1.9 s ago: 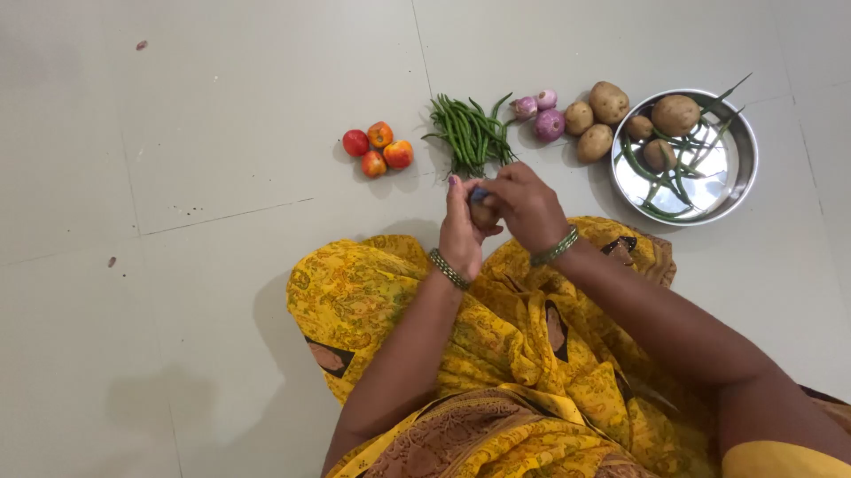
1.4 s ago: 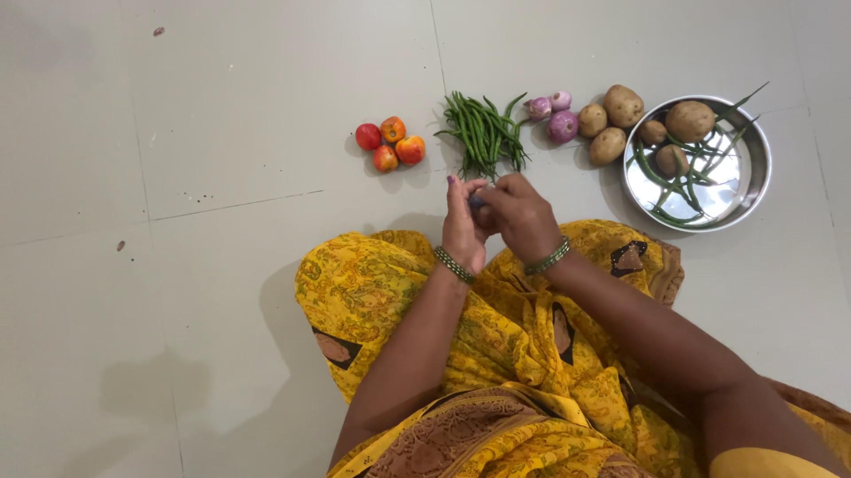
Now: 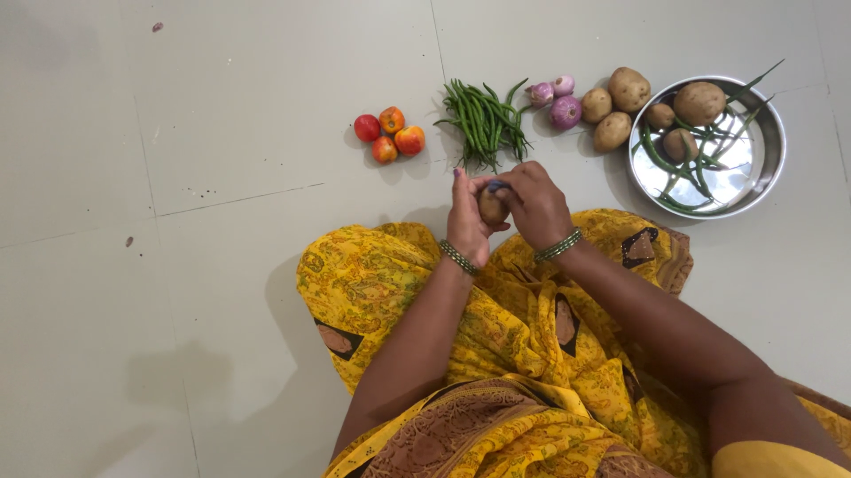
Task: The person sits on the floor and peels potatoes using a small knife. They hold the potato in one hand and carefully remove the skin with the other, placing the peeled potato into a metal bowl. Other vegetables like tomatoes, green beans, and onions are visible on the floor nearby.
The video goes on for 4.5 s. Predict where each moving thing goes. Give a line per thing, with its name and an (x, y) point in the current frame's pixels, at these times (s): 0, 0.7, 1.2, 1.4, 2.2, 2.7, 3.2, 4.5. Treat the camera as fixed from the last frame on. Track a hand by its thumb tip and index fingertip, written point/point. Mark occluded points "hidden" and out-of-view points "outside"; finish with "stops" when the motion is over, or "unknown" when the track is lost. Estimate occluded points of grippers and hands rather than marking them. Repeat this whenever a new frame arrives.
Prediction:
brown potato: (492, 206) (489, 205) (481, 197) (490, 207) (483, 217) (475, 205) (468, 204) (499, 222)
small blue-grey cloth: (495, 186) (494, 184) (477, 207) (498, 178) (488, 189) (469, 209) (479, 200) (510, 210)
left hand: (454, 172)/(493, 180) (454, 171)/(487, 180) (450, 168)/(483, 179) (460, 170)/(488, 184) (452, 181)/(476, 193) (440, 172)/(472, 192) (430, 177)/(462, 185) (476, 180)/(490, 198)
right hand: (502, 191)/(498, 178) (500, 191)/(494, 175) (486, 205)/(479, 191) (501, 186)/(500, 176) (492, 195)/(489, 181) (480, 215)/(474, 204) (487, 208)/(483, 195) (512, 204)/(507, 199)

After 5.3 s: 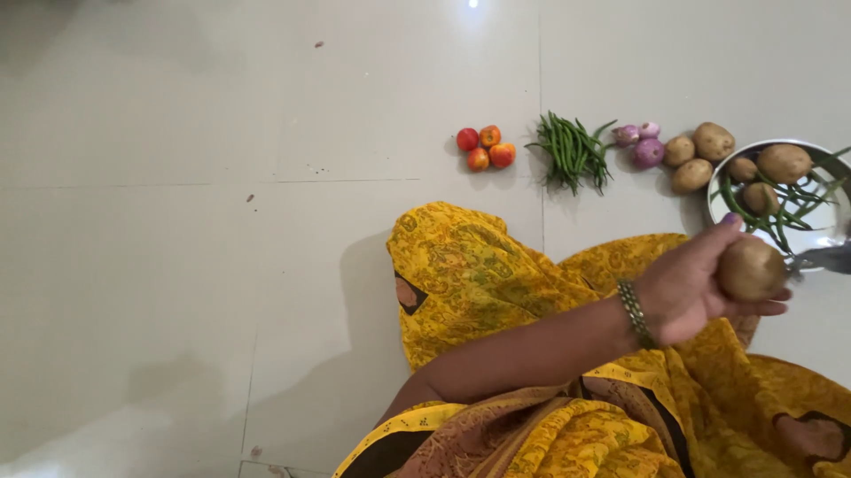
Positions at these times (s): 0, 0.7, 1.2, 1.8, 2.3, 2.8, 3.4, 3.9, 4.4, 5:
brown potato: (751, 270) (812, 279) (835, 276) outside outside outside (771, 225) (763, 242) (740, 242) hidden
small blue-grey cloth: (824, 259) (793, 251) (811, 249) (837, 245) outside (848, 202) (725, 194) (715, 212) hidden hidden
left hand: (729, 220)/(763, 251) (433, 189)/(435, 177) (448, 249)/(461, 247) (459, 270)/(470, 271) (423, 271)/(433, 273) (386, 232)/(395, 233) (630, 270)/(596, 268) (670, 290)/(659, 264) (669, 238)/(668, 254) (584, 182)/(647, 179)
right hand: (745, 288)/(748, 241) (760, 344)/(773, 317) (766, 338)/(778, 316) (824, 294)/(840, 268) outside (834, 253)/outside (725, 252)/(729, 209) (720, 266)/(723, 230) (701, 261)/(704, 229) (658, 260)/(623, 228)

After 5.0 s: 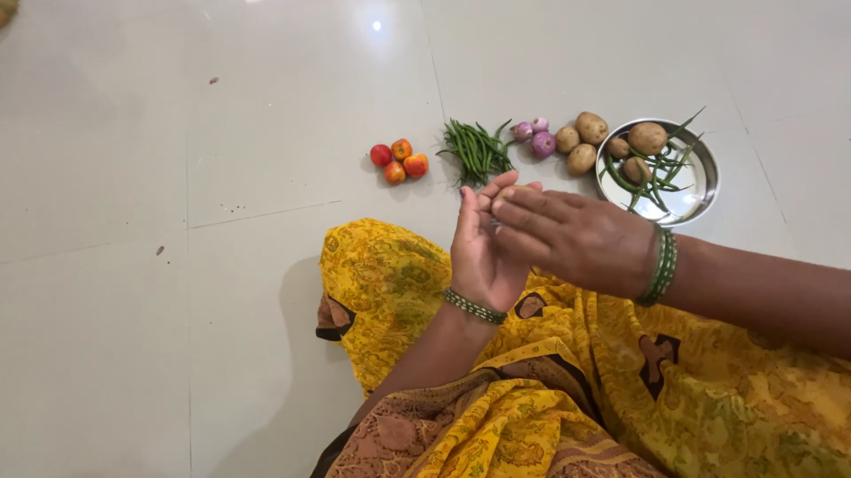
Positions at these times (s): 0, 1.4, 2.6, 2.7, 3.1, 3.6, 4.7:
brown potato: hidden (522, 236) (519, 245) (534, 246) (506, 222) (524, 236) (528, 247)
small blue-grey cloth: hidden (508, 220) (506, 226) (512, 211) (526, 220) (533, 213) (520, 219)
left hand: (463, 189)/(512, 176) (467, 208)/(520, 201) (473, 205)/(523, 202) (481, 209)/(529, 209) (450, 201)/(502, 190) (494, 217)/(512, 201) (496, 215)/(529, 202)
right hand: (538, 245)/(499, 222) (538, 241)/(518, 228) (535, 257)/(514, 240) (532, 238)/(518, 221) (547, 250)/(524, 238) (548, 216)/(534, 205) (534, 237)/(527, 225)

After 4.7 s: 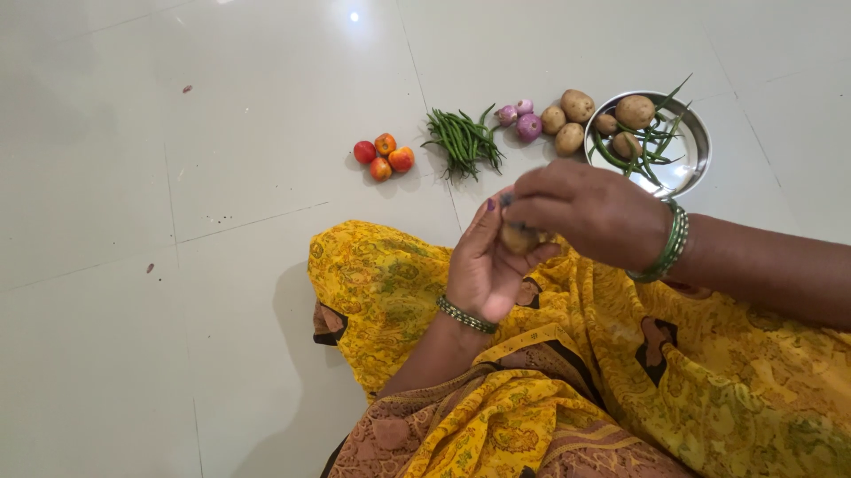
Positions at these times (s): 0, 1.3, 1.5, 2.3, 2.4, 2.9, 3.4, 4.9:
brown potato: (521, 234) (512, 209) (521, 233) (519, 226) (509, 219) (515, 224) (518, 225) (527, 236)
small blue-grey cloth: (511, 206) (501, 228) (507, 195) (522, 203) (523, 202) (519, 206) (511, 211) (520, 208)
left hand: (487, 202)/(520, 187) (471, 196)/(510, 181) (464, 198)/(517, 186) (449, 206)/(512, 189) (440, 200)/(503, 182) (484, 207)/(505, 187) (482, 203)/(504, 183) (497, 206)/(527, 209)
right hand: (526, 223)/(518, 212) (534, 251)/(506, 236) (534, 226)/(512, 208) (538, 215)/(522, 194) (537, 212)/(523, 195) (523, 215)/(518, 203) (523, 215)/(509, 204) (528, 211)/(516, 200)

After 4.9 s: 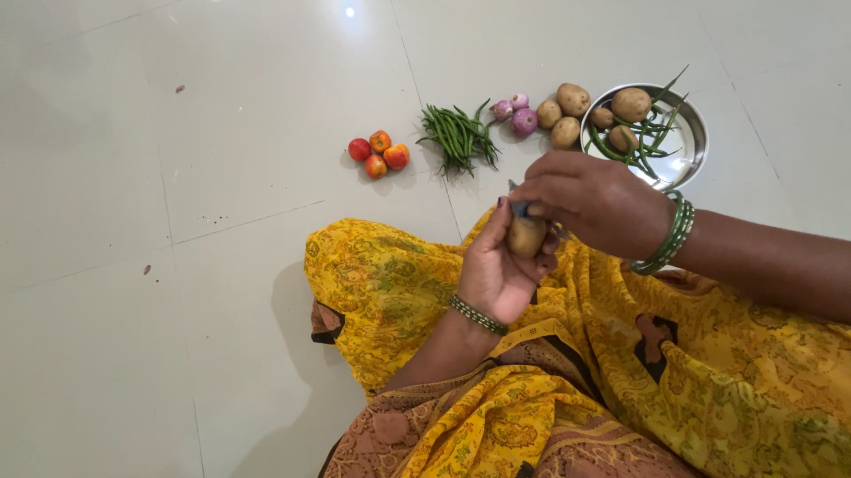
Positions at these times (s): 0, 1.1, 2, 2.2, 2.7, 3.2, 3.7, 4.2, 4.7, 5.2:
brown potato: (527, 234) (506, 221) (511, 223) (523, 234) (511, 219) (520, 231) (528, 242) (527, 236) (538, 246) (528, 249)
small blue-grey cloth: (520, 206) (507, 226) (502, 229) (521, 211) (499, 232) (562, 197) (519, 223) (527, 206) (528, 213) (519, 229)
left hand: (497, 203)/(527, 207) (469, 199)/(517, 197) (476, 199)/(518, 207) (484, 201)/(516, 207) (479, 200)/(516, 205) (490, 195)/(520, 204) (497, 195)/(524, 204) (492, 198)/(520, 202) (502, 201)/(526, 212) (493, 201)/(524, 206)
right hand: (527, 209)/(515, 197) (536, 251)/(513, 237) (540, 249)/(509, 233) (531, 215)/(512, 199) (531, 254)/(506, 237) (566, 196)/(545, 181) (551, 242)/(529, 221) (540, 228)/(535, 217) (553, 242)/(540, 229) (545, 256)/(529, 244)

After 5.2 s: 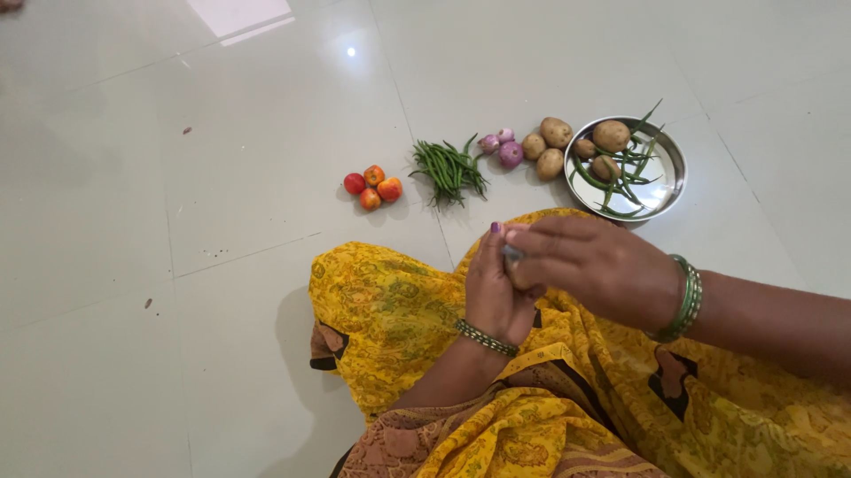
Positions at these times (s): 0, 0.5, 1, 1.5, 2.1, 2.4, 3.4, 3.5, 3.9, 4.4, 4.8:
brown potato: (524, 272) (521, 266) (513, 267) (524, 269) (529, 276) (522, 256) (510, 253) (509, 251) (507, 247) (531, 251) (529, 260)
small blue-grey cloth: (513, 252) (501, 279) (514, 253) (523, 243) (509, 253) (536, 240) (531, 277) (537, 276) (515, 283) (554, 245) (548, 264)
left hand: (489, 227)/(518, 231) (496, 227)/(540, 240) (488, 229)/(533, 237) (491, 230)/(530, 241) (495, 232)/(524, 243) (488, 230)/(521, 228) (474, 234)/(506, 229) (472, 236)/(505, 228) (467, 237)/(503, 226) (499, 235)/(525, 220) (511, 253)/(521, 226)
right hand: (540, 277)/(523, 266) (538, 303)/(508, 284) (543, 289)/(518, 266) (547, 264)/(528, 247) (544, 279)/(524, 264) (556, 258)/(537, 239) (542, 284)/(528, 266) (539, 275)/(530, 262) (536, 305)/(518, 286) (551, 235)/(543, 218) (549, 253)/(539, 239)

